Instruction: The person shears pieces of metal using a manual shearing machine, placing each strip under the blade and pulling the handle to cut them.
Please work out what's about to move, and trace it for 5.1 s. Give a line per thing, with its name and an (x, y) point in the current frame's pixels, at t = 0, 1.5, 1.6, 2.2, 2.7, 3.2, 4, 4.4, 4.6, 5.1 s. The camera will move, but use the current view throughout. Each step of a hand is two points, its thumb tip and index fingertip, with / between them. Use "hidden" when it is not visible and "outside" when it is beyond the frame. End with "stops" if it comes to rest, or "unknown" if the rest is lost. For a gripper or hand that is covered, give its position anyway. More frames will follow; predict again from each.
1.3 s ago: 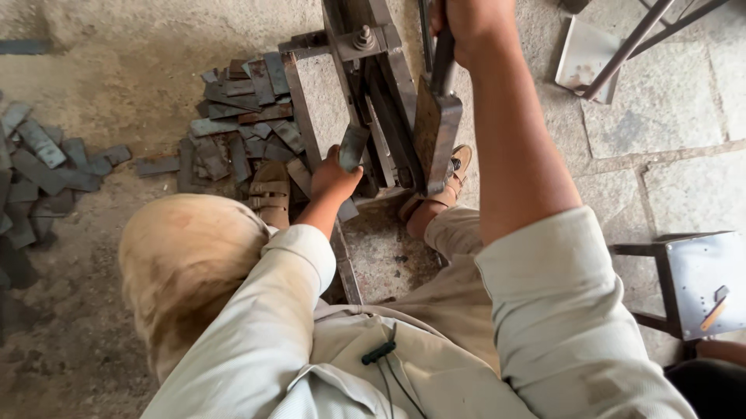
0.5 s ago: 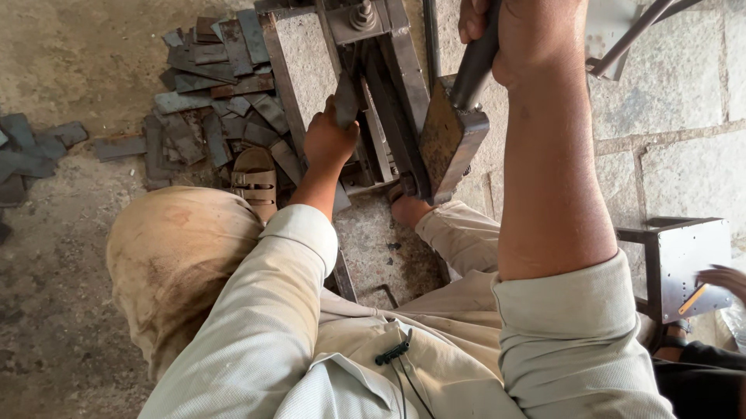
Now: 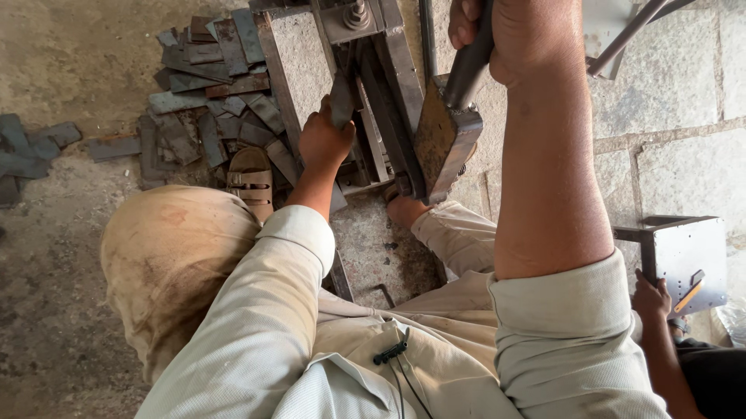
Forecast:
shear lever handle with metal block: (470, 64) (509, 101) (499, 91) (484, 74) (484, 78) (483, 82) (515, 216) (491, 144) (474, 72) (474, 53)
dark grey metal strip: (342, 99) (325, 109) (325, 112) (339, 106) (342, 104) (340, 104) (342, 103) (208, 66) (1, 104) hidden
blue-grey metal strip: (335, 197) (335, 197) (335, 197) (335, 197) (335, 197) (335, 197) (335, 197) (335, 197) (335, 197) (312, 161)
left hand: (351, 125)/(324, 93) (325, 121)/(325, 113) (327, 123)/(325, 112) (338, 114)/(334, 99) (339, 113)/(334, 97) (339, 113)/(338, 99) (341, 112)/(340, 98) (214, 80)/(201, 94) (236, 114)/(211, 126) (341, 185)/(303, 178)
right hand: outside/(480, 6) (518, 27)/(538, 51) (510, 8)/(525, 33) outside/(502, 20) unknown

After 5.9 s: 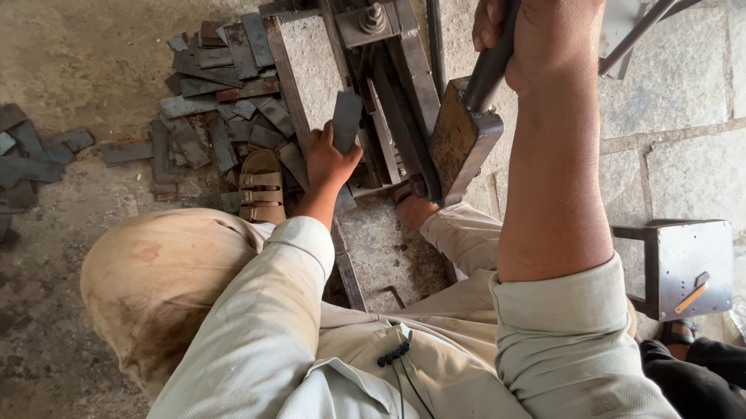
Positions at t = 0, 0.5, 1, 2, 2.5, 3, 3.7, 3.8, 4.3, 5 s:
shear lever handle with metal block: (492, 64) (498, 66) (494, 69) (514, 85) (497, 61) (505, 91) (517, 136) (513, 108) (507, 68) (499, 67)
blue-grey metal strip: (346, 122) (355, 97) (355, 98) (343, 110) (350, 98) (349, 93) (171, 74) outside hidden hidden
dark grey metal strip: (344, 198) (344, 198) (344, 198) (344, 198) (344, 198) (344, 198) (344, 198) (344, 198) (327, 176) (326, 149)
left hand: (354, 146)/(326, 120) (361, 127)/(335, 96) (362, 125)/(335, 94) (357, 130)/(334, 98) (354, 125)/(333, 87) (352, 124)/(332, 91) (223, 76)/(177, 80) (131, 69)/(78, 109) (343, 189)/(302, 175) (341, 171)/(315, 155)
right hand: outside/(504, 5) outside/(510, 8) outside/(527, 22) outside/(535, 13) outside/(518, 11) unknown

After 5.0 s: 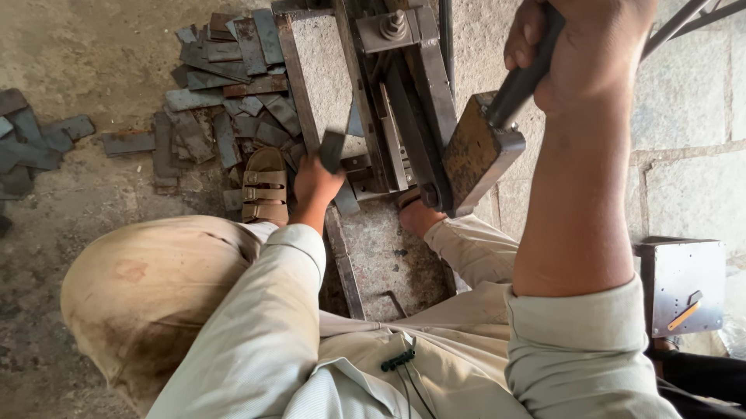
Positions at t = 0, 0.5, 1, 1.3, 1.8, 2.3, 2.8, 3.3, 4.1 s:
shear lever handle with metal block: (522, 81) (521, 86) (519, 81) (518, 80) (534, 108) (554, 143) (557, 156) (567, 223) (546, 110)
dark grey metal strip: (331, 151) (363, 114) (364, 104) (364, 104) (366, 104) (360, 99) (362, 97) (348, 116) (355, 107)
left hand: (343, 170)/(317, 153) (366, 141)/(342, 106) (365, 133)/(344, 99) (366, 132)/(345, 99) (369, 131)/(345, 98) (372, 129)/(348, 97) (371, 127)/(349, 99) (343, 125)/(335, 116) (356, 134)/(337, 97)
right hand: outside/(546, 10) outside/(539, 21) stops

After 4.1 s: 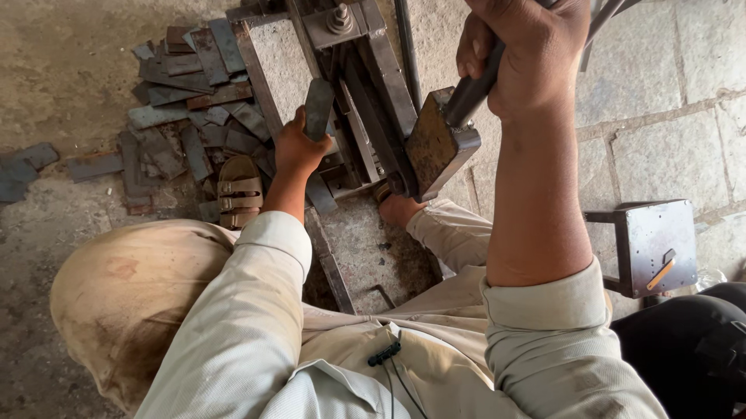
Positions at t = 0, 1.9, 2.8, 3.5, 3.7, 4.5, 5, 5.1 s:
shear lever handle with metal block: (476, 88) (470, 88) (478, 95) (465, 67) stops
dark grey metal strip: (317, 109) (327, 102) (110, 92) hidden hidden hidden hidden hidden
dark grey metal strip: (321, 194) (321, 194) (321, 194) (300, 172) (303, 173) (320, 116) (325, 103) (325, 103)
left hand: (327, 138)/(304, 104) (336, 131)/(315, 97) (172, 107)/(118, 115) (325, 186)/(287, 176) (325, 185)/(287, 178) (330, 137)/(303, 108) (338, 127)/(311, 97) (338, 127)/(312, 97)
right hand: outside/(480, 14) (517, 24)/(521, 56) (502, 23)/(520, 32) outside/(478, 5) outside/(467, 0) outside/(468, 16) outside/(470, 17) outside/(475, 19)

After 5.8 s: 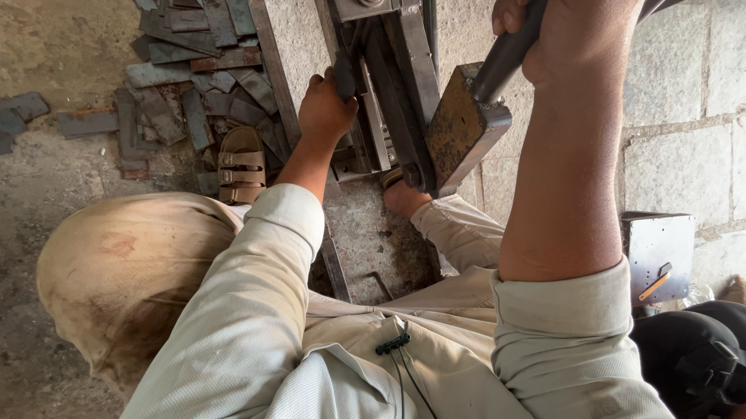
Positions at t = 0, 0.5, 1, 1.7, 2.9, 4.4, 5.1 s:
shear lever handle with metal block: (508, 54) (546, 151) (543, 236) (527, 116) (508, 71) (531, 44) (495, 45)
dark grey metal strip: (344, 76) (347, 72) (341, 79) (327, 84) (341, 74) hidden hidden
grey-green metal strip: (326, 179) (326, 179) (326, 179) (326, 179) hidden hidden (306, 143)
left hand: (354, 103)/(329, 68) (356, 102)/(334, 71) (353, 104)/(326, 65) (342, 105)/(311, 76) (348, 107)/(328, 62) (339, 158)/(303, 144) (329, 159)/(284, 139)
right hand: outside/(537, 5) (609, 114)/(615, 145) (598, 243)/(607, 236) (574, 53)/(589, 79) (576, 2)/(577, 54) outside outside

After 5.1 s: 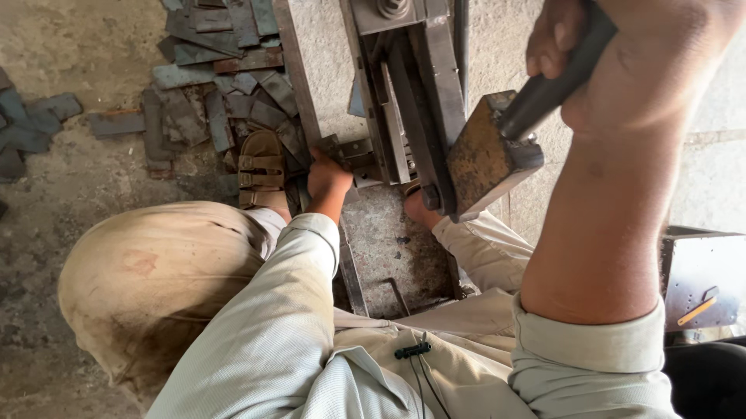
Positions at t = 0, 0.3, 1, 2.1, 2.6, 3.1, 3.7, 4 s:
shear lever handle with metal block: (554, 87) (557, 94) (554, 86) (542, 75) (548, 79) (562, 124) (581, 187) (564, 125)
grey-green metal strip: (330, 151) (330, 153) (327, 153) (356, 103) (359, 89) (362, 91) (343, 94) (340, 94)
left hand: (352, 166)/(307, 145) (351, 167)/(303, 143) (341, 172)/(307, 156) (359, 130)/(334, 94) (364, 119)/(337, 80) (367, 118)/(341, 81) (339, 110)/(337, 113) (350, 110)/(328, 86)
right hand: outside/(579, 20) outside/(586, 31) outside/(593, 6) outside/(575, 9) outside/(585, 21) unknown

